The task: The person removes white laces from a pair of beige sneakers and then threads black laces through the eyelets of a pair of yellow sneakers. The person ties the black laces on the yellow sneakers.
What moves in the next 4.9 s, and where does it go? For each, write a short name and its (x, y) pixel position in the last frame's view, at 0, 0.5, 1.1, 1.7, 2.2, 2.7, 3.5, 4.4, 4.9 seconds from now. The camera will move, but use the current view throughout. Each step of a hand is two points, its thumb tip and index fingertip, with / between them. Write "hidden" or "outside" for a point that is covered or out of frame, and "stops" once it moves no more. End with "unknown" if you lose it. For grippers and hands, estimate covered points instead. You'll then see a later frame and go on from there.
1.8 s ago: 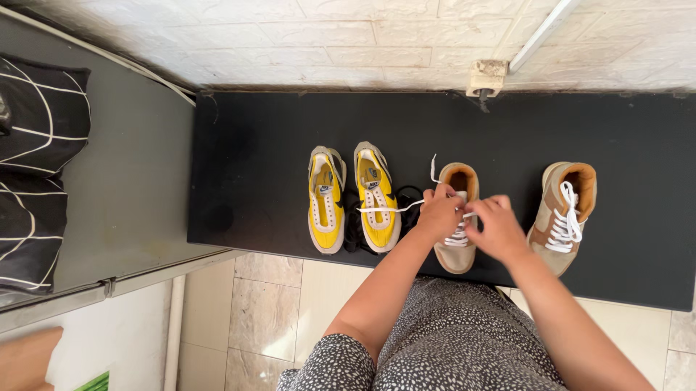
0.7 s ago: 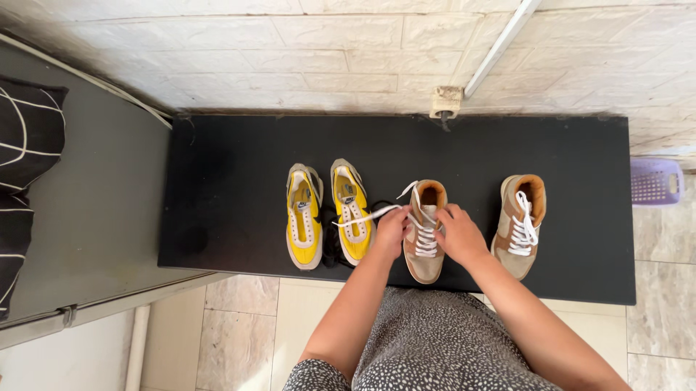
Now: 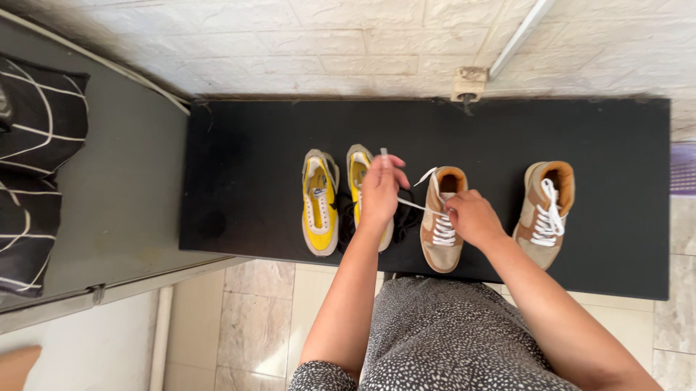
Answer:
white shoelace: (438, 219) (440, 228) (445, 231) (445, 231) (442, 228) (442, 227) (449, 207) (445, 222) (447, 219)
left hand: (387, 159)/(401, 165) (424, 217)/(421, 220) (430, 220)/(426, 221) (434, 214)/(429, 215) (432, 212)/(424, 213) (439, 206)/(445, 193) (430, 204)/(440, 199) (462, 195)/(458, 190) (455, 190)/(460, 187)
right hand: (452, 212)/(448, 209) (447, 213)/(443, 205) (447, 215)/(447, 208) (446, 215)/(447, 207) (447, 217)/(443, 206) (448, 212)/(446, 203) (552, 151)/(553, 148) (449, 209)/(454, 205) (466, 198)/(464, 181)

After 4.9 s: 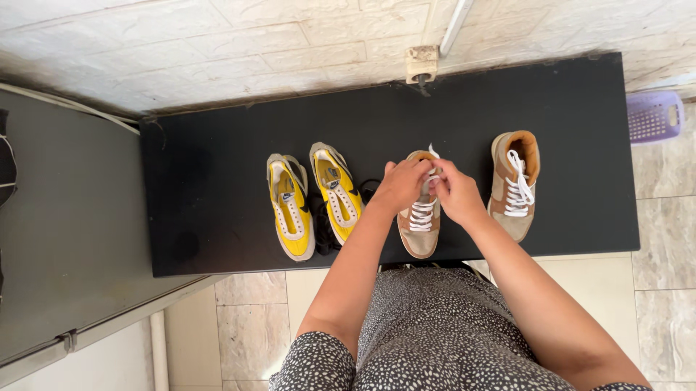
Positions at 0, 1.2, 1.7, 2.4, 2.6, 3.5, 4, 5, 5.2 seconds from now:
left hand: (425, 175)/(430, 171) (428, 179)/(425, 178) (421, 176)/(417, 176) (406, 195)/(405, 178) (411, 186)/(405, 191) (427, 192)/(423, 177) (425, 191)/(419, 189) (425, 185)/(419, 184) (421, 185)/(420, 187)
right hand: (437, 182)/(434, 165) (423, 201)/(423, 192) (441, 193)/(436, 191) (445, 198)/(445, 183) (439, 195)/(442, 193) (433, 186)/(437, 177) (429, 186)/(431, 183) (430, 198)/(434, 191) (438, 199)/(434, 193)

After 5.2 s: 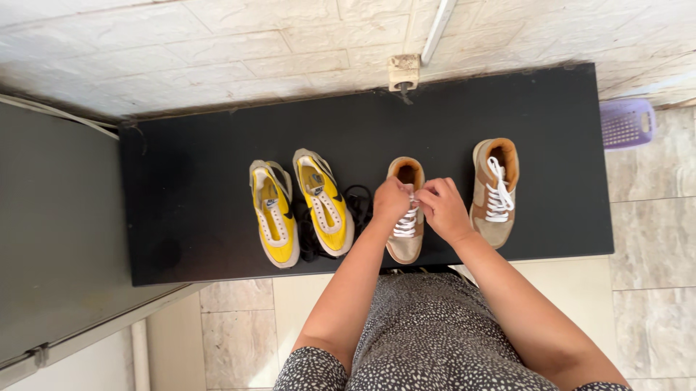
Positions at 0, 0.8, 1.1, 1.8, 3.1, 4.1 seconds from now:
white shoelace: (409, 214) (416, 198) (424, 205) stops
black shoelace: (359, 203) (359, 203) (341, 201) (234, 215) (264, 206) (261, 219)
left hand: (405, 189)/(404, 191) (358, 205)/(354, 201) (333, 223)/(317, 199) (310, 205)/(310, 198) (275, 228)/(283, 231) (298, 230)/(300, 230)
right hand: (421, 203)/(417, 198) (410, 219)/(408, 211) (381, 224)/(368, 201) (320, 195)/(316, 184) (382, 139)/(396, 147) (303, 224)/(296, 211)

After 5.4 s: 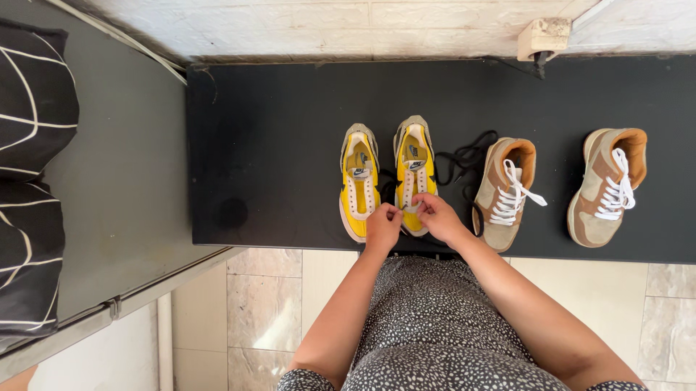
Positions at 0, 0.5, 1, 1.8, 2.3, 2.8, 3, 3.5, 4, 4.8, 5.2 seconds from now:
black shoelace: (461, 165) (464, 164) (465, 166) (466, 164) (462, 165) (457, 172) (458, 173) (432, 177) (441, 184) (434, 181) (435, 183)
left hand: (401, 213)/(398, 214) (404, 213)/(400, 215) (406, 208)/(400, 209) (412, 200)/(414, 174) (394, 209)/(388, 186) (415, 219)/(423, 214) (414, 232)/(415, 213) (417, 234)/(413, 229) (423, 221)/(409, 211) (373, 191)/(363, 161) (360, 180)/(363, 175)
right hand: (418, 216)/(413, 204) (420, 218)/(414, 204) (421, 211)/(414, 199) (419, 202)/(412, 190) (416, 200)/(414, 194) (419, 206)/(416, 193) (424, 200)/(414, 189) (450, 129)/(448, 133) (431, 89)/(430, 91) (461, 187)/(457, 182) (434, 199)/(435, 190)

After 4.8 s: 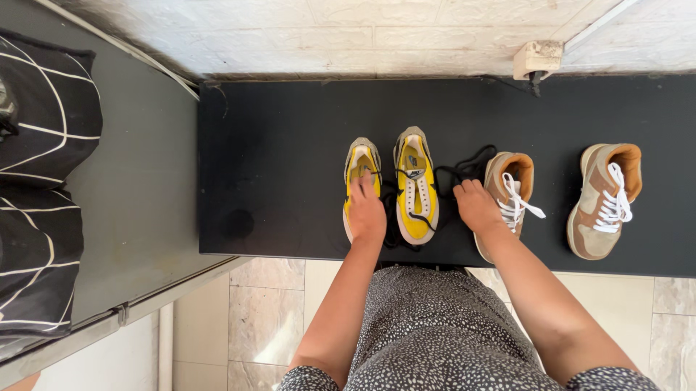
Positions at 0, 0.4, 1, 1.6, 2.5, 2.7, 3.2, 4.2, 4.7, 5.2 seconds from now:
black shoelace: (434, 192) (435, 194) (436, 193) (436, 193) (439, 189) (440, 189) (439, 186) (400, 173) (411, 188) (410, 191)
left hand: (375, 201)/(365, 172) (363, 190)/(365, 185) (409, 223)/(412, 224) (401, 206)/(407, 197) (419, 217)/(427, 208) (423, 216)/(425, 213) (421, 216)/(423, 210) (292, 75)/(301, 76) (412, 185)/(415, 185) (370, 230)/(373, 224)
right hand: (460, 198)/(456, 193) (434, 209)/(435, 200) (436, 215)/(438, 210) (435, 214)/(436, 210) (435, 210)/(438, 205) (438, 213)/(438, 205) (427, 232)/(425, 190) (430, 237)/(426, 196) (414, 198)/(415, 179) (424, 193)/(426, 186)

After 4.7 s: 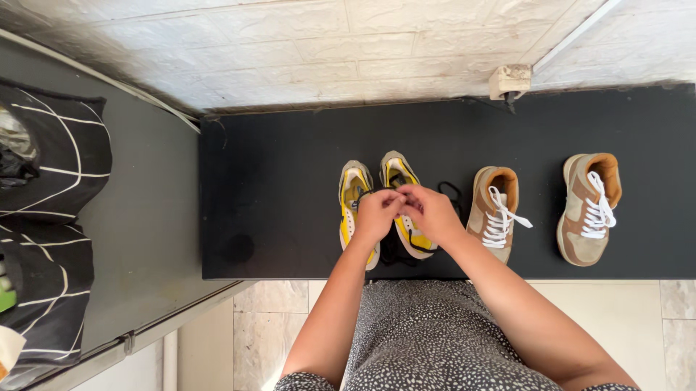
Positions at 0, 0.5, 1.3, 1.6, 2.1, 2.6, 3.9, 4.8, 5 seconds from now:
black shoelace: (400, 199) (400, 202) (434, 198) (428, 194) (422, 195) (417, 186) (443, 171) (396, 177) (397, 190)
left hand: (401, 195)/(404, 196) (364, 241)/(367, 234) (431, 185)/(430, 178) (425, 177)/(424, 171) (411, 207)/(407, 174) (411, 221)/(411, 186) (414, 249)/(419, 210) (414, 203)/(417, 211) (408, 198)/(413, 208)
right hand: (403, 208)/(403, 189) (412, 202)/(413, 196) (436, 184)/(439, 176) (425, 201)/(429, 169) (419, 198)/(415, 206) (413, 197)/(408, 204) (439, 183)/(425, 196) (422, 260)/(420, 250) (429, 268)/(423, 259)

